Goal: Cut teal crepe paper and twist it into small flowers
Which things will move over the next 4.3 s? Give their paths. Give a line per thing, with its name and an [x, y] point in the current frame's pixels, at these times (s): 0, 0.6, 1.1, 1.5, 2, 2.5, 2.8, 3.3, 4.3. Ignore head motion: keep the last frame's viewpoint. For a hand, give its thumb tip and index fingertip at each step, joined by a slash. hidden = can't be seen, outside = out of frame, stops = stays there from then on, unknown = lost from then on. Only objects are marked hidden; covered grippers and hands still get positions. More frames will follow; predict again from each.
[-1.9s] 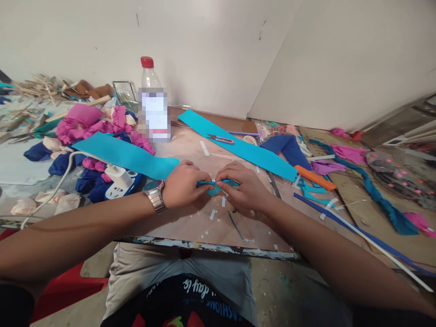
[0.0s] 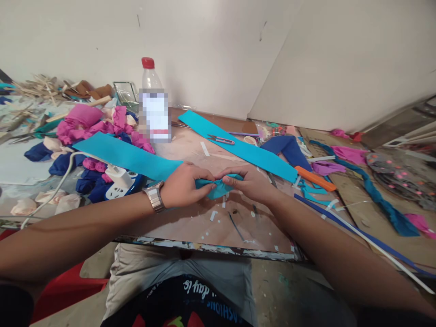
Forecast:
right hand: [220, 179]/[216, 181] [230, 167]/[222, 184] [235, 163]/[224, 182] [221, 181]/[222, 181] [227, 176]/[222, 169] [224, 179]/[221, 177] [220, 183]/[218, 180] [218, 181]/[220, 182] [216, 184]/[217, 189]

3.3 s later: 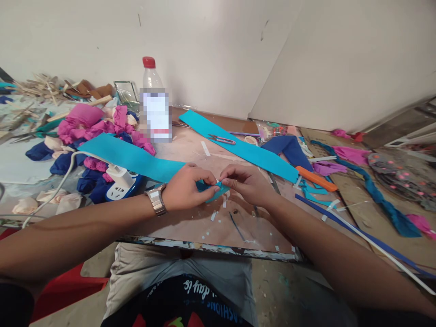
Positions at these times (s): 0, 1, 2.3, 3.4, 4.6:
right hand: [220, 181]/[221, 182] [217, 184]/[218, 189] [216, 185]/[218, 190] [226, 169]/[227, 166] [221, 186]/[221, 188]

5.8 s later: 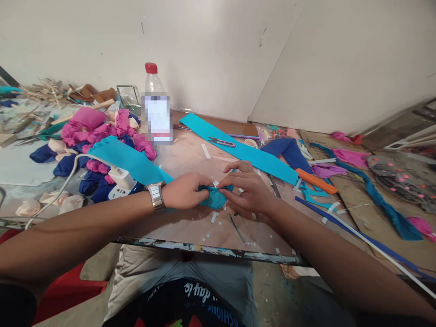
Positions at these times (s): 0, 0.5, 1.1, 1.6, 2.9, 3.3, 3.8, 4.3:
left hand: [207, 193]/[210, 200] [207, 190]/[214, 198] [209, 194]/[208, 199] [207, 195]/[206, 198] [216, 189]/[213, 194] [216, 190]/[210, 195] [216, 192]/[213, 197] [214, 193]/[212, 197]

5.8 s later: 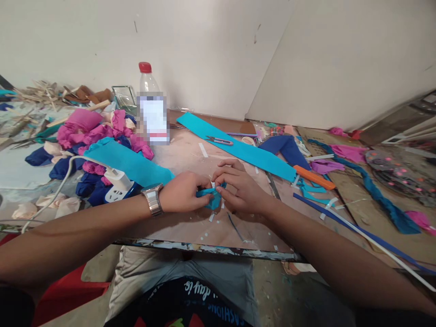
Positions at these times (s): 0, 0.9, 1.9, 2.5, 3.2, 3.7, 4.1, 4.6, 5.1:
left hand: [212, 196]/[209, 199] [215, 192]/[214, 199] [210, 194]/[198, 198] [212, 192]/[201, 199] [215, 186]/[200, 195] [214, 187]/[203, 196] [213, 187]/[208, 196] [213, 191]/[207, 195] [215, 190]/[209, 193]

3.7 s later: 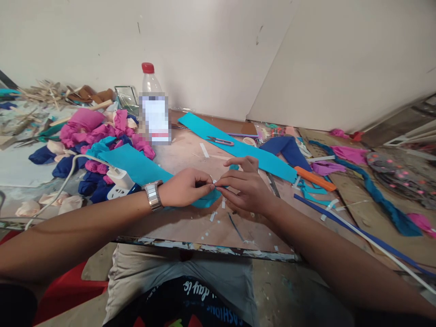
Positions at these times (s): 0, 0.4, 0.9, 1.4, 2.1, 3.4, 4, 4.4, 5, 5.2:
teal crepe paper strip: [151, 172] [151, 172] [152, 172] [151, 172] [152, 172] [154, 172] [162, 162] [162, 156] [165, 150] [164, 149]
left hand: [216, 187]/[204, 196] [214, 187]/[209, 196] [214, 191]/[208, 195] [217, 190]/[210, 193] [214, 189]/[203, 198] [202, 179]/[211, 167] [230, 194]/[221, 209] [210, 169]/[204, 180] [195, 158]/[191, 158] [193, 156]/[187, 155]
right hand: [218, 186]/[217, 188] [219, 185]/[218, 186] [220, 189]/[218, 190] [221, 188]/[219, 190] [225, 186]/[223, 188] [227, 171]/[224, 173] [223, 171]/[226, 171] [218, 183]/[221, 183] [222, 185]/[221, 185] [224, 184]/[223, 184]

